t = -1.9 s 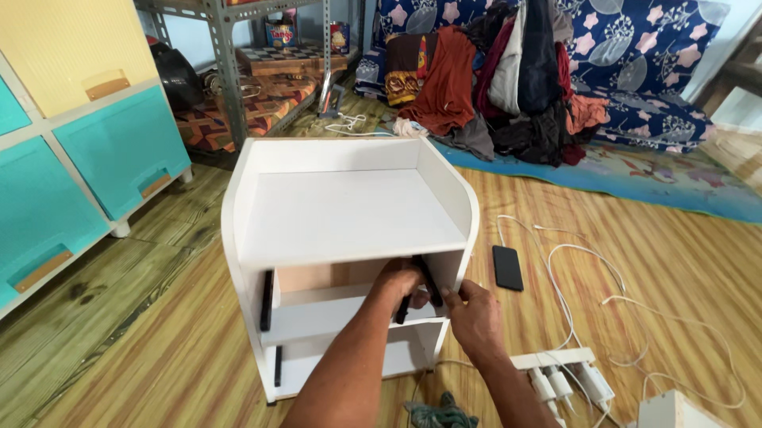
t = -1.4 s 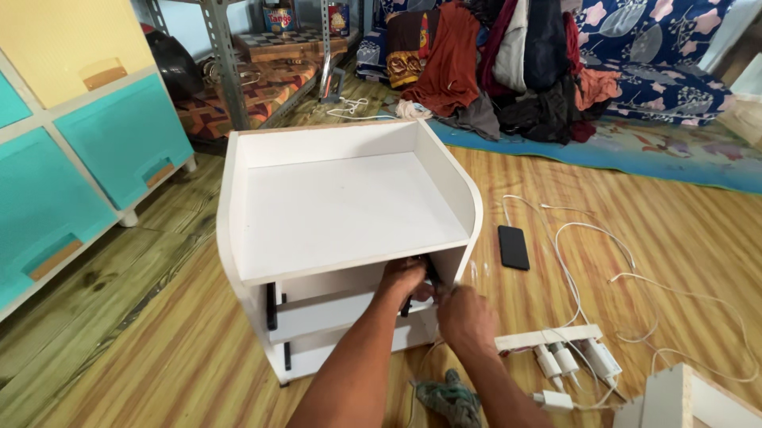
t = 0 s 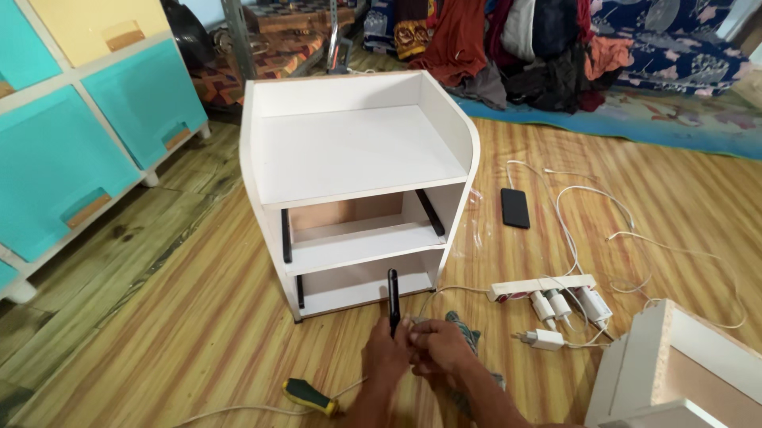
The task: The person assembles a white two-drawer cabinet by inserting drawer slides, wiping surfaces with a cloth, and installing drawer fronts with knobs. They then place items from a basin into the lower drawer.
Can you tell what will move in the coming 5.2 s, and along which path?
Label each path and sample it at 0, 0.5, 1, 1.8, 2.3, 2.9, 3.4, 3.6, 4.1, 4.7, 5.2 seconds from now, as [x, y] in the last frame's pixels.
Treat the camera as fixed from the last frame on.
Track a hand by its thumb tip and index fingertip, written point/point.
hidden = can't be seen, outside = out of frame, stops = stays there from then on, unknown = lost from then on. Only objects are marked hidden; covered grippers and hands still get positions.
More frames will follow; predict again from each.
white cabinet frame: [360, 196] [360, 196] [360, 196] [360, 196] [352, 180] [363, 155] [361, 148] [361, 142] [357, 147] [357, 145] [350, 145]
black drawer slide: [394, 302] [414, 262] [418, 269] [427, 263] [424, 255] [415, 203] [421, 210] [422, 210] [424, 219] stops
left hand: [407, 318]/[399, 330] [412, 263]/[418, 276] [416, 259]/[416, 269] [415, 262]/[410, 261] [420, 259]/[414, 256] [429, 216]/[423, 223] [425, 217]/[431, 214] stops
right hand: [415, 335]/[410, 337] [422, 295]/[422, 281] [425, 283]/[427, 278] [432, 261]/[434, 265] [435, 265]/[439, 269] [436, 217]/[442, 224] [435, 214]/[442, 224] [436, 211]/[441, 225] [433, 209]/[439, 225] [431, 207]/[437, 224] [427, 206]/[432, 220]

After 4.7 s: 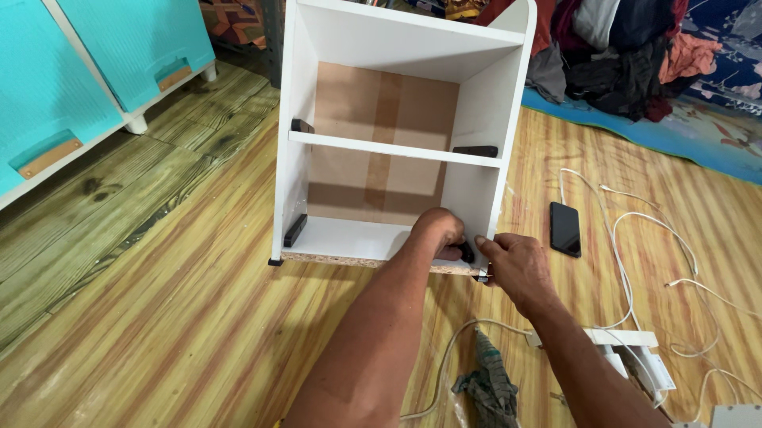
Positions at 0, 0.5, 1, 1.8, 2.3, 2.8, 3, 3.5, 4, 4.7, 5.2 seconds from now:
white cabinet frame: [396, 137] [386, 134] [394, 126] [403, 131] [411, 139] [408, 178] [400, 190] [390, 187] [388, 195] stops
black drawer slide: [462, 246] [460, 248] [459, 245] [456, 252] [461, 259] [451, 276] [446, 283] [440, 297] [441, 302] stops
grey-green checked cloth: [491, 385] [491, 385] [491, 385] [491, 385] [491, 385] [491, 385] [491, 385] [491, 385] [491, 385] outside [510, 270]
left hand: [462, 234]/[465, 237] [459, 233]/[462, 238] [454, 232]/[459, 237] [444, 229]/[450, 239] [454, 245]/[451, 242] [456, 295]/[459, 294] [449, 301]/[451, 299] [446, 313]/[440, 298] [446, 315]/[443, 305] [466, 350]/[474, 349] [449, 150]/[431, 174]
right hand: [479, 238]/[482, 259] [473, 234]/[475, 253] [475, 236]/[480, 259] [477, 245]/[479, 264] [478, 257]/[484, 269] [467, 298]/[474, 309] [458, 310]/[465, 322] [451, 314]/[455, 314] [463, 307]/[448, 313] [488, 342]/[475, 343] [482, 227]/[479, 221]

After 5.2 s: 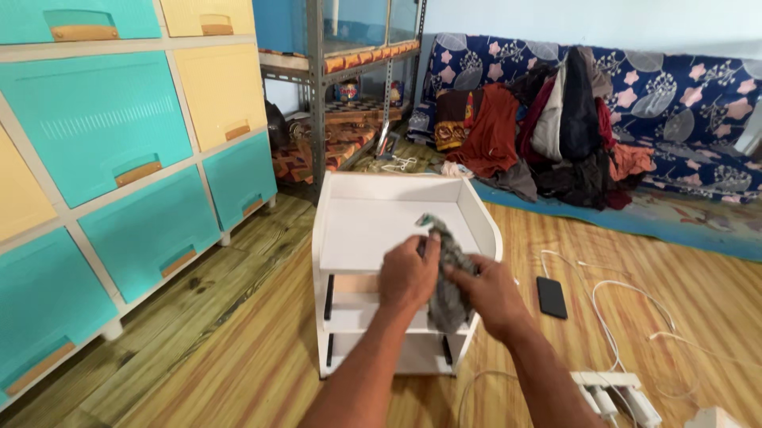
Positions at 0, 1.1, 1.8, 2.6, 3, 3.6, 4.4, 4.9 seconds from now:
grey-green checked cloth: [445, 276] [442, 202] [450, 226] [337, 304] [427, 315] [414, 370] [402, 375] [360, 330]
left hand: [429, 238]/[424, 251] [359, 191]/[354, 188] [402, 211]/[390, 218] [336, 314]/[362, 318] [409, 313]/[419, 323] [390, 362]/[385, 372] [380, 327]/[376, 319] [372, 338]/[369, 343]
right hand: [445, 270]/[449, 271] [436, 206]/[446, 212] [442, 230]/[454, 236] [338, 311]/[344, 303] [438, 314]/[445, 307] [414, 376]/[429, 364] [391, 340]/[400, 328] [374, 357]/[374, 344]

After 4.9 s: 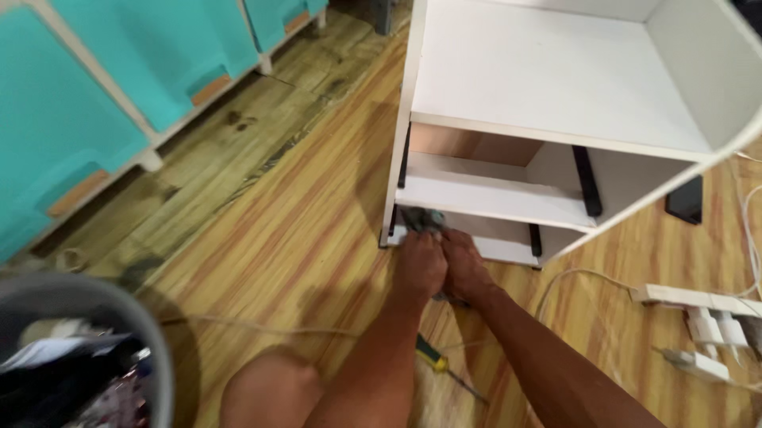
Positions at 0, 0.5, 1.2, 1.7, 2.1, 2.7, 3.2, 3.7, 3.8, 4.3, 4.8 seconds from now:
grey-green checked cloth: [426, 228] [444, 294] [470, 190] outside outside outside outside outside outside [629, 317] [584, 265]
plain white drawer with knob: outside outside outside outside outside outside outside outside [596, 422] [482, 376] [464, 341]
left hand: [440, 240]/[433, 244] [410, 215]/[418, 230] [463, 212]/[440, 186] outside outside outside outside outside outside [534, 422]/[488, 390] [519, 297]/[455, 307]
right hand: [439, 262]/[439, 246] [459, 257]/[429, 246] [471, 210]/[459, 184] outside outside outside outside outside [729, 425]/[759, 386] [595, 334]/[589, 314] [585, 285]/[608, 236]

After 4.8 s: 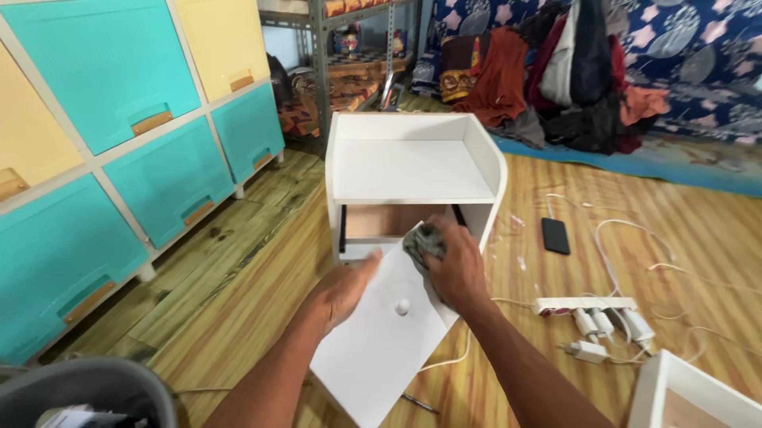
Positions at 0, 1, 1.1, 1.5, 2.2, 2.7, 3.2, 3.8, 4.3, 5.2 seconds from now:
grey-green checked cloth: [425, 244] [420, 315] [433, 297] [418, 244] [445, 277] [473, 258] [484, 305] [483, 313] [460, 349] [409, 427]
plain white drawer with knob: [391, 323] [403, 316] [400, 314] [403, 323] [398, 321] [390, 324] [397, 337] [406, 320] [414, 322] [422, 335]
left hand: [385, 259]/[368, 286] [389, 243]/[370, 287] [392, 246]/[372, 280] [387, 225]/[378, 273] [416, 253]/[381, 277] [393, 276]/[360, 304] [376, 291]/[358, 324] [372, 282]/[354, 330] [374, 284]/[363, 331] [452, 349]/[410, 348]
right hand: [428, 254]/[432, 226] [417, 357]/[409, 327] [436, 336]/[433, 303] [390, 276]/[387, 258] [447, 290]/[449, 268] [470, 265]/[457, 270] [494, 312]/[475, 297] [474, 302]/[474, 300] [474, 310]/[466, 305] [514, 295]/[505, 305]

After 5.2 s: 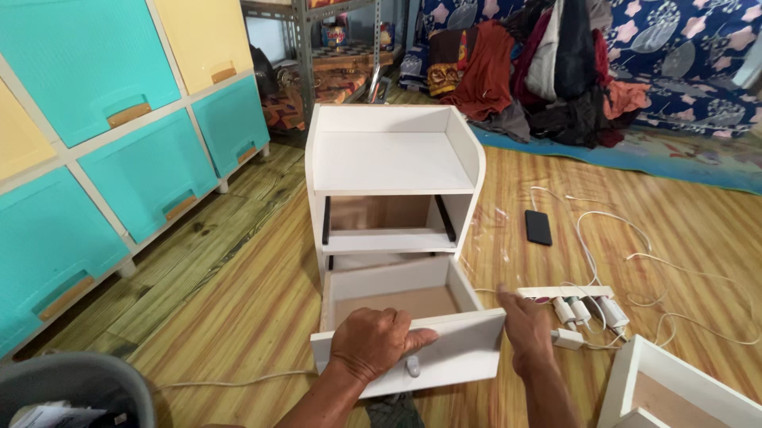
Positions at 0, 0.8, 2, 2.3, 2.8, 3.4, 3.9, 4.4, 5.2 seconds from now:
grey-green checked cloth: [393, 411] [393, 411] [360, 367] [369, 345] [363, 350] [349, 355] [345, 377] stops
plain white drawer with knob: [405, 327] [406, 359] [418, 337] [426, 343] [441, 341] [460, 353] [457, 346] [425, 318] [406, 278]
left hand: [432, 341]/[392, 341] [394, 312]/[384, 316] [422, 321]/[426, 303] [400, 306]/[397, 292] [354, 283]/[344, 277] [359, 275]/[354, 288] [319, 315]/[309, 310] [352, 257]/[371, 273] [330, 246]/[356, 248]
right hand: [495, 286]/[487, 296] [409, 386]/[413, 345] [432, 317]/[431, 303] [436, 313]/[434, 306] [437, 291]/[464, 320] [492, 306]/[506, 331] [498, 311]/[515, 326] [440, 326]/[476, 331] [406, 311]/[450, 308]

